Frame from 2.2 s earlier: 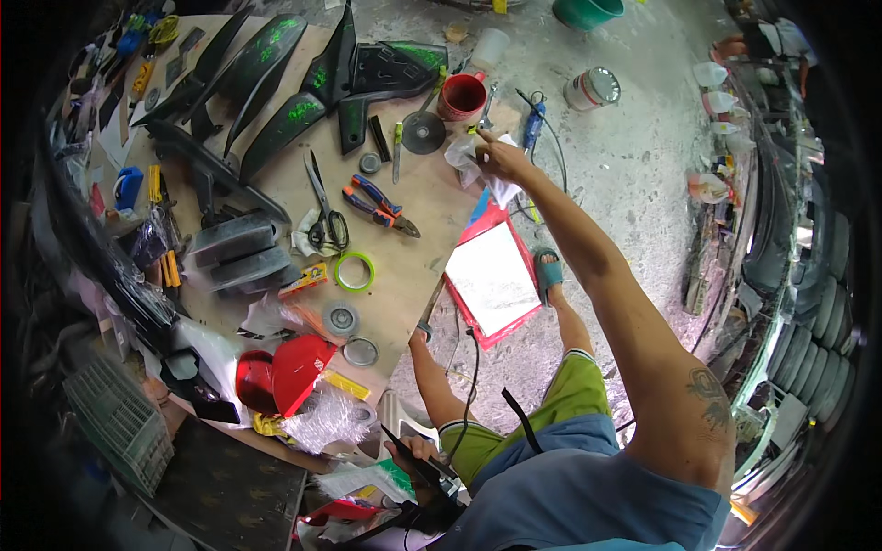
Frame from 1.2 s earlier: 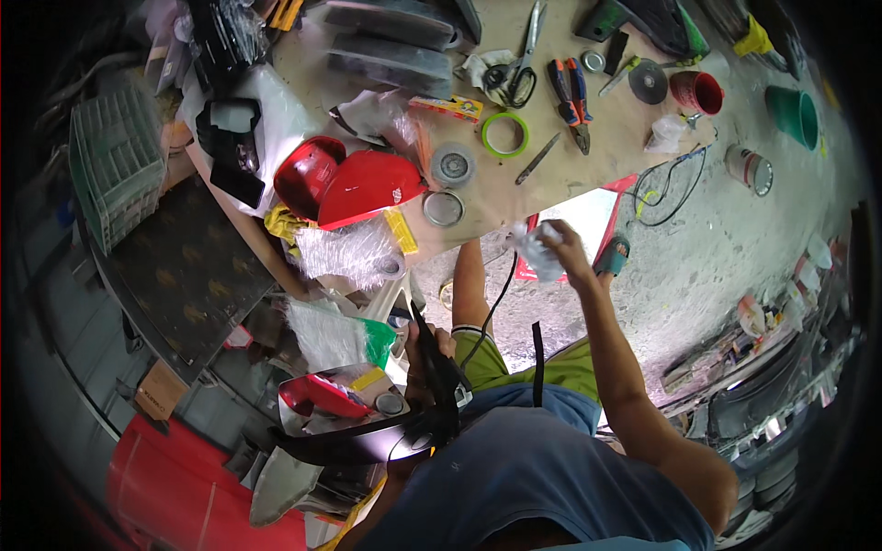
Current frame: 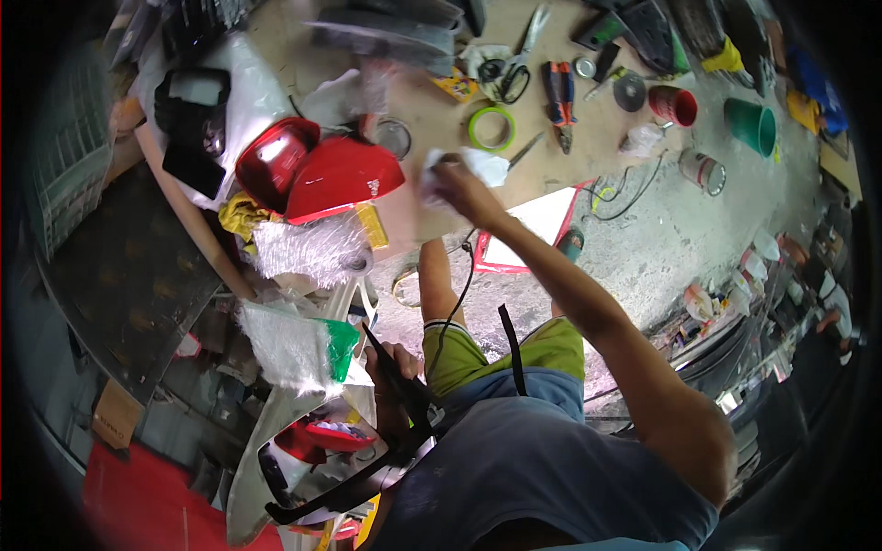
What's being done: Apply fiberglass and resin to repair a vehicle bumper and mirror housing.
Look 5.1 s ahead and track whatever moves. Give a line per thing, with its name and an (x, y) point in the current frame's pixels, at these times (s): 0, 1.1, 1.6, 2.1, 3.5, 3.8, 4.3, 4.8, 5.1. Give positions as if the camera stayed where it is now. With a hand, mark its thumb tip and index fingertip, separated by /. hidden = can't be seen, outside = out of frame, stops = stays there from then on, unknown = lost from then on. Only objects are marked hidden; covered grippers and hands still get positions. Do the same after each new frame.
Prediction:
white cloth rag: (469, 171) (480, 217) (504, 250) (522, 214) (506, 27) stops
black side mirror assembly: (361, 455) (388, 453) (416, 433) (394, 451) (417, 378) (454, 324) (513, 148) (494, 107) (472, 102)
left hand: (362, 346)/(385, 367) (374, 352)/(403, 365) (339, 422)/(365, 423) (382, 357)/(410, 373) (405, 274)/(446, 279) (425, 266)/(465, 266) (418, 135)/(418, 124) (429, 90)/(419, 102) (424, 79)/(415, 91)
right hand: (440, 192)/(437, 168) (521, 232)/(522, 213) (521, 237)/(505, 197) (533, 206)/(524, 189) (592, 299)/(587, 287) (581, 437)/(612, 346) (611, 119)/(580, 86) (584, 87)/(531, 64) (568, 73)/(520, 61)

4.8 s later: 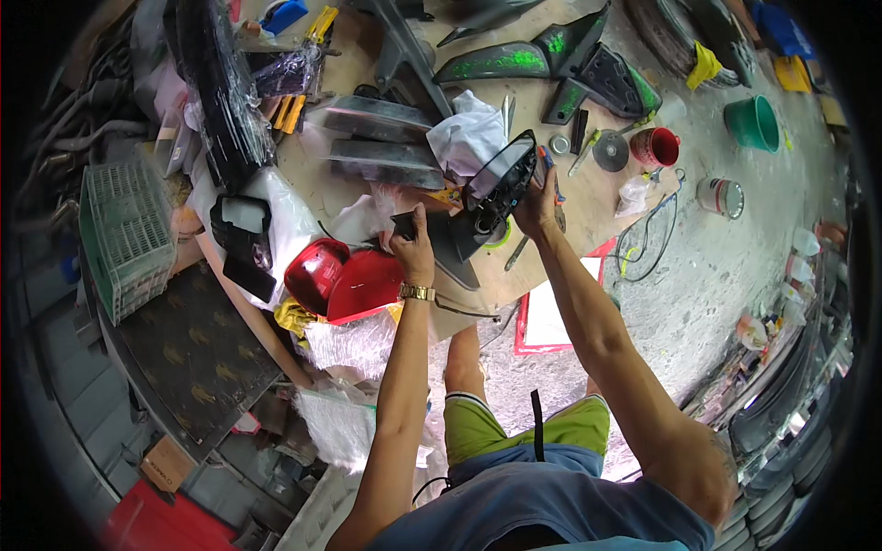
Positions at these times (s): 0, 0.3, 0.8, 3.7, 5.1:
black side mirror assembly: (475, 209) (457, 208) (441, 203) hidden hidden
red plastic bag: (531, 337) (531, 337) (531, 337) (531, 337) (544, 370)
white fiberglass sheet: (554, 306) (554, 306) (554, 306) (584, 240) (584, 271)
left hand: (415, 209)/(412, 219) (407, 200)/(407, 210) (368, 199)/(369, 207) (507, 321)/(506, 317) (549, 300)/(547, 301)
right hand: (553, 164)/(504, 157) (536, 156)/(498, 155) (506, 232)/(494, 228) (628, 210)/(625, 199) (616, 251)/(612, 241)

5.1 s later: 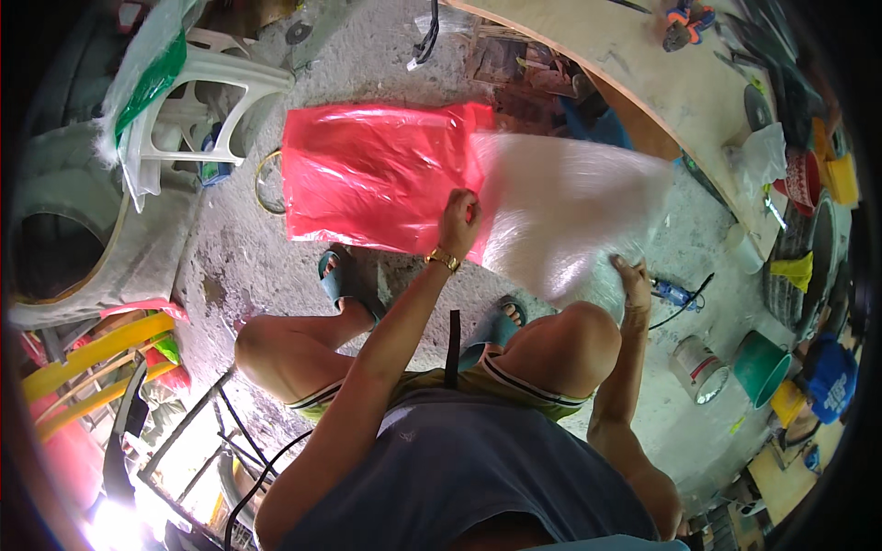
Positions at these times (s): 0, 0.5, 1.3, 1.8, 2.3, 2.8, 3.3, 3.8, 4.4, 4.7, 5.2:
red plastic bag: (386, 176) (373, 186) (388, 128) (395, 136) (415, 186) (384, 213) (172, 214) hidden hidden hidden (125, 25)
white fiberglass sheet: (572, 214) (539, 224) (516, 202) (511, 191) (450, 182) (394, 196) hidden hidden hidden hidden hidden
left hand: (479, 203)/(474, 201) (459, 159)/(435, 144) (437, 224)/(424, 212) (435, 248)/(432, 245) (438, 177)/(418, 139) (351, 213)/(360, 171) (73, 287)/(79, 280) unknown
right hand: (614, 257)/(618, 245) (578, 254)/(576, 244) (551, 212)/(547, 205) (545, 195)/(534, 192) (486, 192)/(472, 186) (445, 234)/(432, 220) (190, 239)/(186, 222) (89, 211)/outside unknown

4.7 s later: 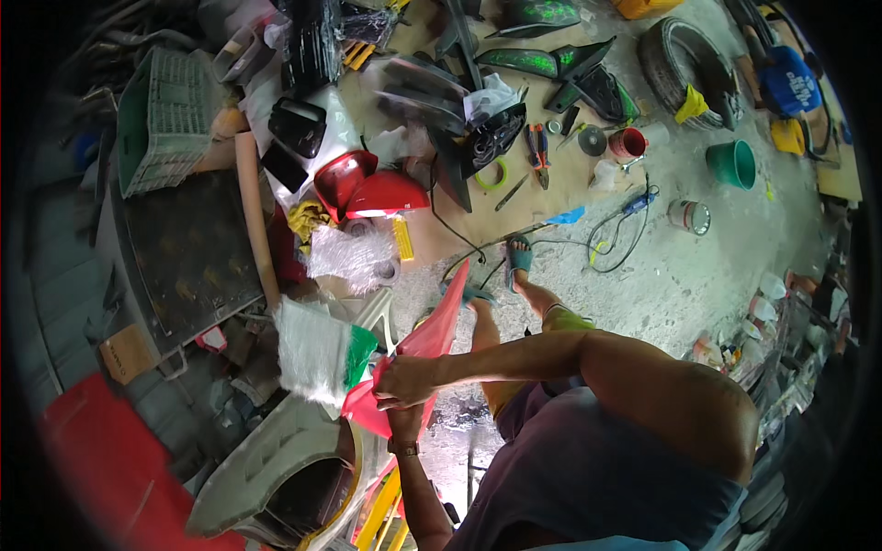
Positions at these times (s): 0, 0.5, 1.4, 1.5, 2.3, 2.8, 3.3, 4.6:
black side mirror assembly: (480, 147) (480, 147) (478, 146) (480, 144) (494, 140) (551, 140) (523, 195) (424, 238)
red plastic bag: (413, 358) (388, 314) (387, 302) (392, 301) (403, 276) (420, 249) (415, 234) (398, 251)
left hand: (422, 391)/(394, 377) (380, 380)/(365, 373) (363, 379)/(346, 367) (364, 378)/(348, 368) (373, 328)/(364, 319) (380, 270)/(382, 267) (378, 248)/(377, 246) (380, 266)/(375, 262)
right hand: (386, 408)/(392, 393) (451, 247)/(462, 230) (475, 165)/(482, 162) (472, 163)/(480, 158) (502, 154)/(504, 149) (565, 163)/(564, 158) (538, 239)/(547, 227) (455, 227)/(425, 209)

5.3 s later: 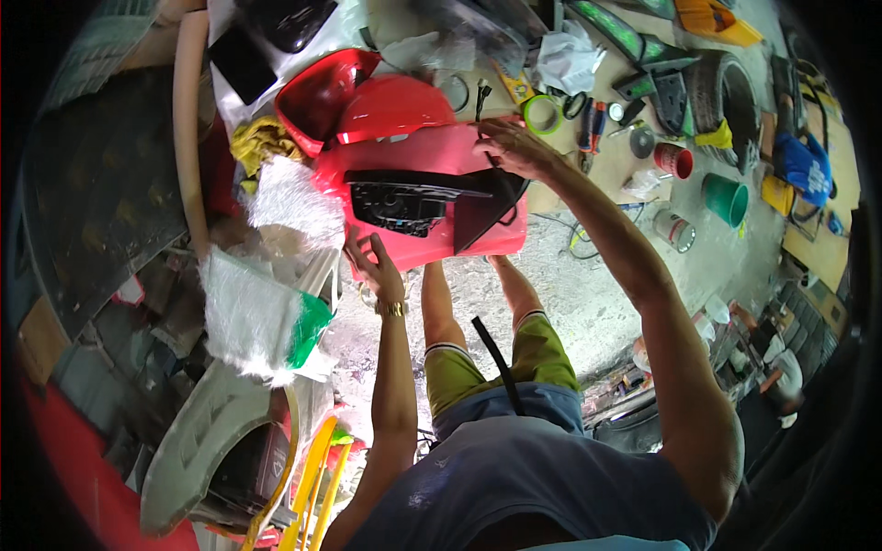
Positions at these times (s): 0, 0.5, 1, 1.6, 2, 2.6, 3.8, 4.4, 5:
black side mirror assembly: (427, 202) (423, 203) (415, 203) (427, 201) (449, 175) (448, 173) (441, 159) (447, 153) (435, 148)
red plastic bag: (427, 234) (427, 234) (427, 234) (427, 234) (427, 234) (427, 234) (434, 223) (431, 219) (413, 214)
red mirror cover with logo: (394, 109) (394, 109) (394, 109) (394, 109) (394, 109) (412, 78) (388, 94) stops
left hand: (376, 232)/(358, 224) (507, 196)/(505, 198) (314, 264)/(311, 254) (353, 196)/(343, 197) (378, 174)/(357, 173) (351, 82)/(358, 81) (372, 200)/(370, 194) (369, 197)/(349, 197) (334, 183)/(322, 183)
right hand: (490, 157)/(475, 149) (513, 166)/(506, 158) (554, 149)/(549, 121) (486, 195)/(488, 184) (509, 158)/(507, 151) (503, 160)/(501, 153) (493, 170)/(499, 148) (509, 170)/(521, 149) (509, 170)/(521, 154)

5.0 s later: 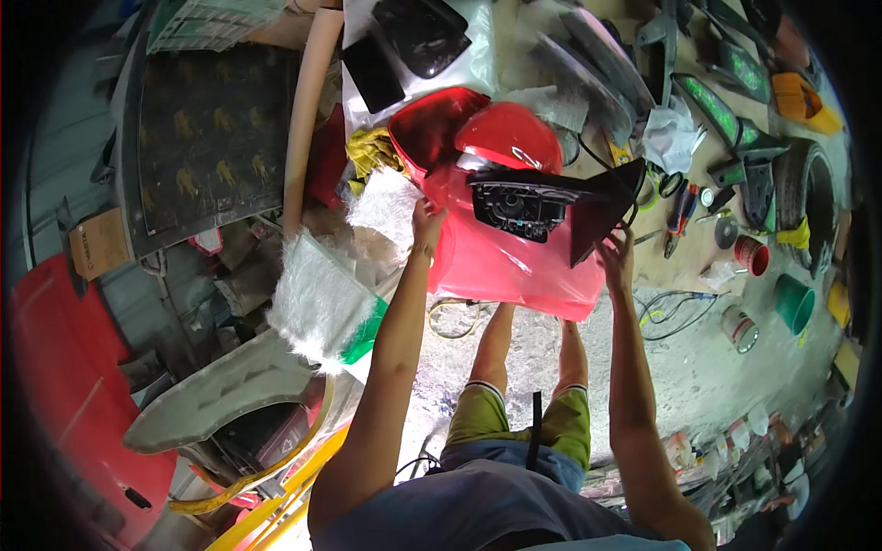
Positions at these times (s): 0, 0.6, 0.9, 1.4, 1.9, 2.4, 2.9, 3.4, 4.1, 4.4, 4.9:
black side mirror assembly: (549, 204) (564, 213) stops
glossy black mirror housing: (420, 33) (431, 28) (434, 28) (448, 159) (491, 289) (514, 263) (514, 250) (521, 256) stops
left hand: (450, 208)/(438, 205) (432, 381)/(433, 381) (428, 372)/(431, 369) (406, 290)/(402, 276) (421, 279)/(436, 271) (456, 254)/(465, 254) (452, 264)/(456, 259) (463, 365)/(458, 357) (492, 425)/(492, 417) (490, 404)/(489, 398) (570, 398)/(567, 396)
right hand: (608, 241)/(623, 229) (462, 34)/(481, 17) (459, 35)/(472, 34) (515, 198)/(514, 178) (524, 317)/(526, 301) (544, 281)/(545, 254) (552, 268)/(562, 242) (598, 423)/(590, 426) (621, 469)/(612, 457) (648, 439)/(645, 437) (704, 324)/(698, 323)

